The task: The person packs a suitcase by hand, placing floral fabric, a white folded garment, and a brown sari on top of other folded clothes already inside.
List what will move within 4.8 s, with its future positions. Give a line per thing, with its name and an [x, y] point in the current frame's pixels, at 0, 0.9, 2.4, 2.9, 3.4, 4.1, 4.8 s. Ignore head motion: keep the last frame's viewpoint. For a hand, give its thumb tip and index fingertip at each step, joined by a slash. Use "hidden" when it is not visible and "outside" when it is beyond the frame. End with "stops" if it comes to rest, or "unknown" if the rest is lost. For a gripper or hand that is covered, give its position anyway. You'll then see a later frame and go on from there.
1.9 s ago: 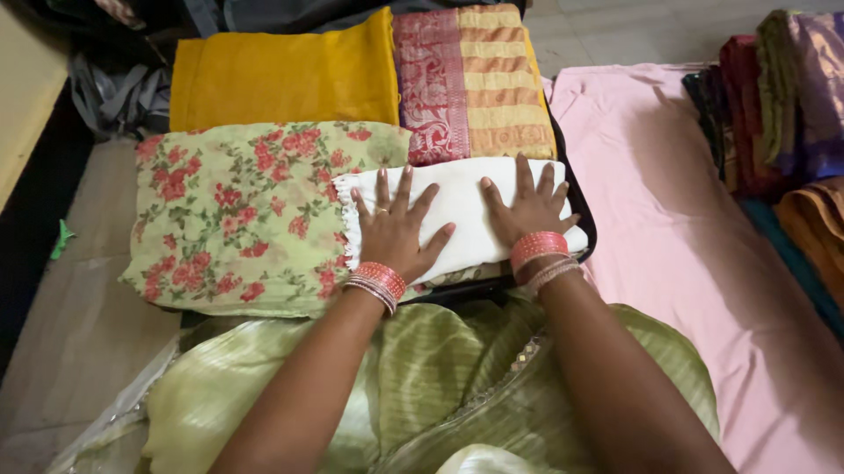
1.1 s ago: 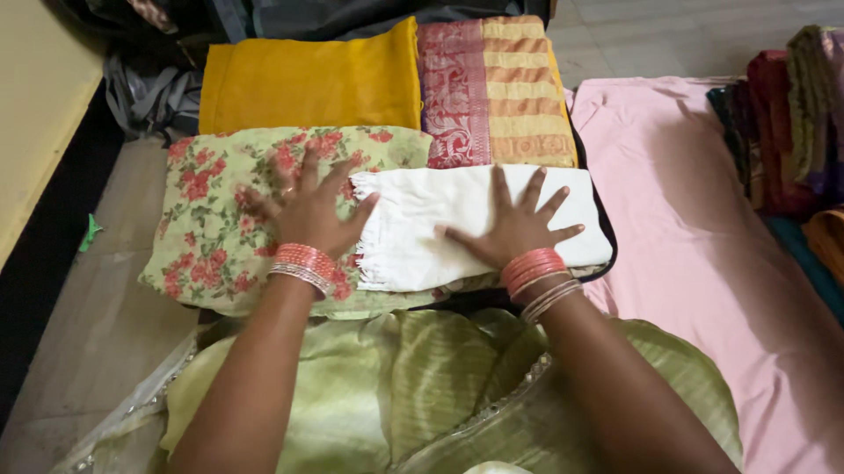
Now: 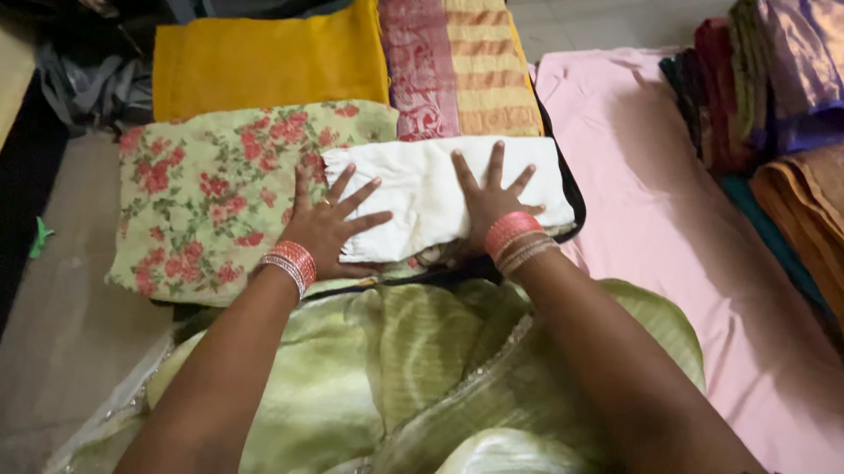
orange sari with gold-brown border: [807, 230] [807, 230] [807, 230] [807, 230] outside outside outside
left hand: [372, 279]/[391, 215] [367, 281]/[383, 217] [490, 193]/[459, 141] [727, 175]/[696, 127] [798, 235]/[773, 192] [819, 190]/[803, 217] [766, 204]/[775, 215]
right hand: [445, 265]/[453, 154] [440, 262]/[446, 159] [463, 177]/[500, 133] [713, 173]/[768, 126] [831, 227]/outside outside outside

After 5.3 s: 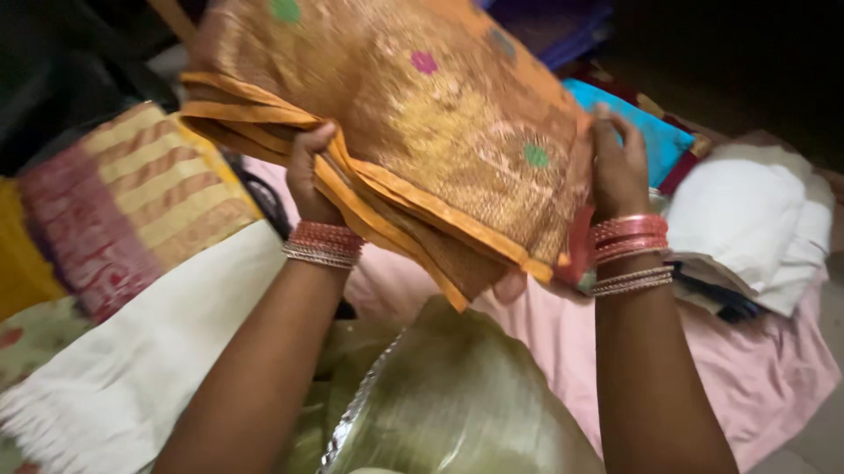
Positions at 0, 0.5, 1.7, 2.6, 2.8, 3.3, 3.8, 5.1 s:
orange sari with gold-brown border: [402, 118] [58, 219] outside outside [12, 373] [50, 334] [59, 341] [14, 367]
red-orange sari with magenta border: [572, 257] outside stops
left hand: [326, 125]/[334, 129] outside/[23, 260] [25, 395]/[57, 351] outside outside outside [4, 380]/outside outside/[60, 288]
right hand: [584, 112]/[578, 109] [303, 148]/[280, 135] [64, 370]/[2, 338] [175, 140]/[169, 118] [214, 167]/[225, 166] [254, 177]/[269, 166] [162, 234]/[214, 209] [93, 226]/[74, 216]

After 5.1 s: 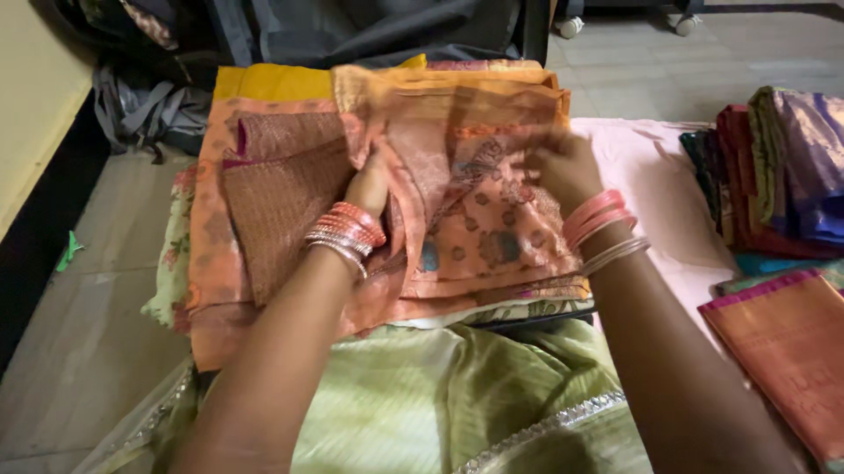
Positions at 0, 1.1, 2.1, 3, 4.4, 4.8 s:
orange sari with gold-brown border: [396, 211] [413, 217] [402, 220] stops
brown blouse with magenta trim: [290, 191] [290, 191] [290, 191] [328, 190] [452, 87] [416, 196]
left hand: [384, 148]/[406, 168] [526, 293]/[521, 226] [370, 209]/[352, 171] [321, 194]/[304, 163] [401, 156]/[400, 128] [397, 227]/[420, 203]
right hand: [526, 153]/[515, 137] [525, 190]/[528, 174] [444, 219]/[485, 160] [447, 204]/[449, 156] [588, 60]/[543, 50] [502, 239]/[479, 211]

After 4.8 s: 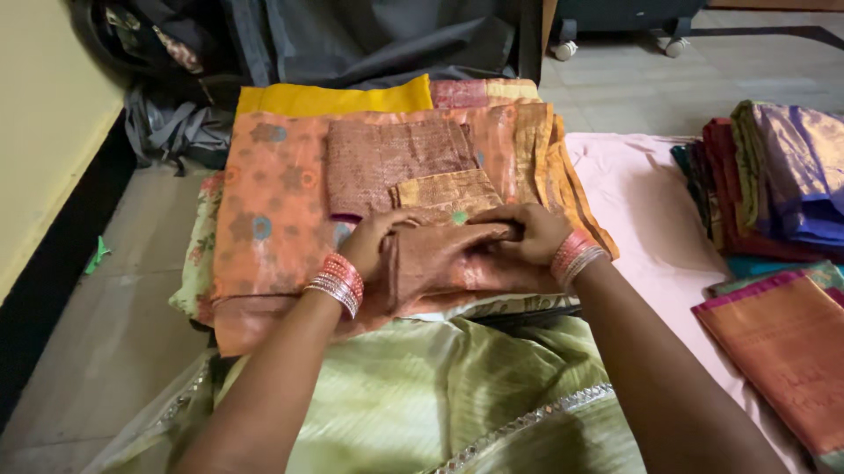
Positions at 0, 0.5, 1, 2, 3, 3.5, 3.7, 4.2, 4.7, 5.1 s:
orange sari with gold-brown border: [402, 217] [402, 217] [402, 217] [402, 217] [402, 217] [402, 217] [402, 217] [388, 223] [394, 220] [385, 207]
brown blouse with magenta trim: [415, 204] [404, 206] [405, 197] [409, 179] [407, 137] [439, 175] [449, 171] stops
left hand: [397, 234]/[419, 212] [401, 262]/[437, 241] [374, 227]/[371, 234] [410, 206]/[415, 165] [372, 167]/[348, 121] [389, 273]/[387, 198] [389, 275]/[408, 231] [393, 219]/[404, 202] [398, 229]/[411, 216] [378, 275]/[402, 233]
right hand: [497, 245]/[475, 218] [485, 260]/[462, 218] [486, 246]/[473, 222] [415, 218]/[412, 171] [453, 159]/[443, 127] [474, 168]/[496, 146] [449, 216]/[463, 145] [497, 212]/[474, 190] [521, 252]/[518, 242] [575, 264]/[578, 252]

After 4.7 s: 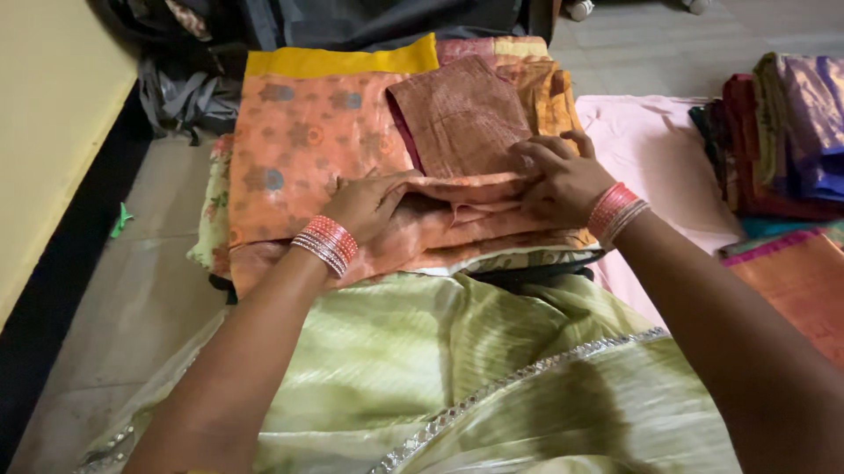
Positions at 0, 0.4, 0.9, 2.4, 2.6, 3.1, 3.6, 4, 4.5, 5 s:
orange sari with gold-brown border: [402, 178] [394, 168] [403, 175] [403, 175] [403, 175] [403, 175] [403, 175] [412, 181] [480, 169] [488, 167]
brown blouse with magenta trim: [459, 118] [459, 118] [459, 118] [473, 141] [486, 138] [486, 138] [486, 138] [486, 138] [486, 138] hidden
left hand: [406, 186]/[419, 174] [388, 234]/[411, 193] [360, 219]/[354, 181] [417, 210]/[424, 156] [420, 218]/[425, 166] [421, 214]/[424, 187] [298, 172]/[277, 142] [273, 150]/[247, 146] [436, 52]/[427, 50] [545, 148]/[547, 131]
right hand: [531, 210]/[528, 200] [587, 222]/[590, 210] [515, 142]/[506, 119] [514, 142]/[537, 157] [480, 142]/[522, 94] [442, 187]/[457, 134] [444, 187]/[459, 133] [441, 189]/[456, 134] [446, 183]/[464, 135] [623, 130]/[553, 141]

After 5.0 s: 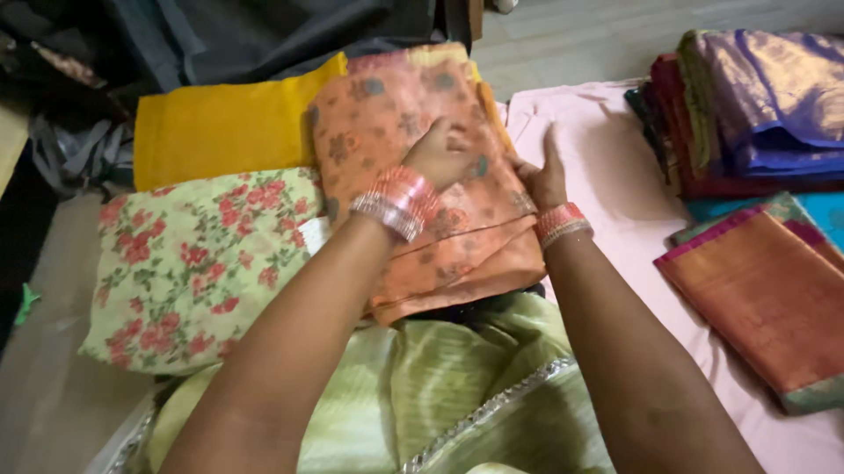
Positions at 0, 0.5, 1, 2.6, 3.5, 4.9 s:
orange sari with gold-brown border: [422, 184] [451, 183] [444, 181] [439, 128] [405, 195] [270, 102]
left hand: [474, 158]/[474, 141] [473, 220]/[472, 179] [463, 216]/[448, 177] [227, 140]/[244, 114] [320, 194]/[273, 156] [199, 117]/[166, 82]
right hand: [549, 131]/[483, 149] [528, 174]/[533, 158] [436, 179]/[445, 144] outside [493, 145]/[504, 132] [349, 45]/[408, 14]

